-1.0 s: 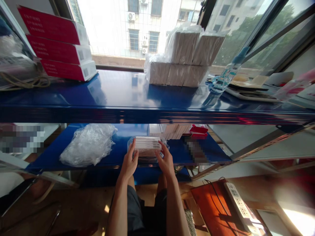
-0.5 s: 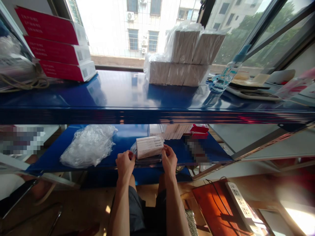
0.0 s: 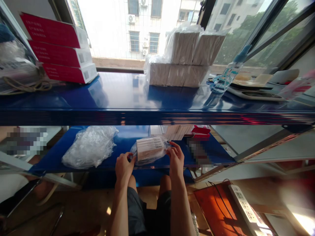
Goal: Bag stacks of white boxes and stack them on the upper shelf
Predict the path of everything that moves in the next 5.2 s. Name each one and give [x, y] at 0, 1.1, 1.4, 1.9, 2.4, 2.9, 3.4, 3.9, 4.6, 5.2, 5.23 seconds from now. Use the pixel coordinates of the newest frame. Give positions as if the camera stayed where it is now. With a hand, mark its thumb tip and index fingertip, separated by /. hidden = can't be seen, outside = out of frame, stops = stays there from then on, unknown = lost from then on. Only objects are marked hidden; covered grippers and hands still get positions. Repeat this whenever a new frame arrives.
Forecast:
stack of white boxes in a clear plastic bag: [150, 149] [145, 149] [146, 149] [146, 151] [147, 152] [146, 156] [145, 155] [147, 151] [144, 154] [148, 158] [148, 158]
left hand: [133, 155]/[132, 155] [127, 147]/[126, 147] [128, 147]/[126, 143] [125, 152]/[123, 157] [134, 148]/[134, 146] [156, 157]/[158, 159] [154, 149]/[157, 156] [157, 144]/[158, 153] [153, 153]/[160, 154] [145, 150]/[151, 151] [146, 150]/[151, 151]
right hand: [168, 148]/[169, 143] [163, 146]/[161, 146] [165, 146]/[163, 142] [168, 147]/[166, 144] [165, 149]/[163, 148] [150, 157]/[147, 159] [159, 152]/[155, 148] [160, 146]/[160, 151] [156, 151]/[149, 143] [152, 144]/[150, 147] [152, 143]/[150, 148]

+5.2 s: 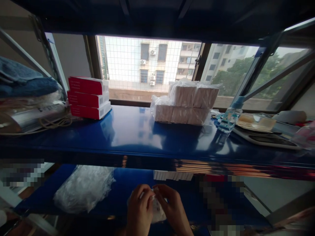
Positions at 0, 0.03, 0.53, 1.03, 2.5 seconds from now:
stack of white boxes in a clear plastic bag: [150, 207] [150, 208] [152, 195] [147, 193] [168, 89]
left hand: [147, 194]/[154, 197] [148, 194]/[154, 196] [143, 188]/[140, 194] [135, 189]/[130, 196] [172, 107]/[159, 83]
right hand: [155, 187]/[153, 191] [156, 186]/[153, 191] [163, 174]/[162, 180] [163, 183]/[162, 188] [156, 90]/[178, 80]

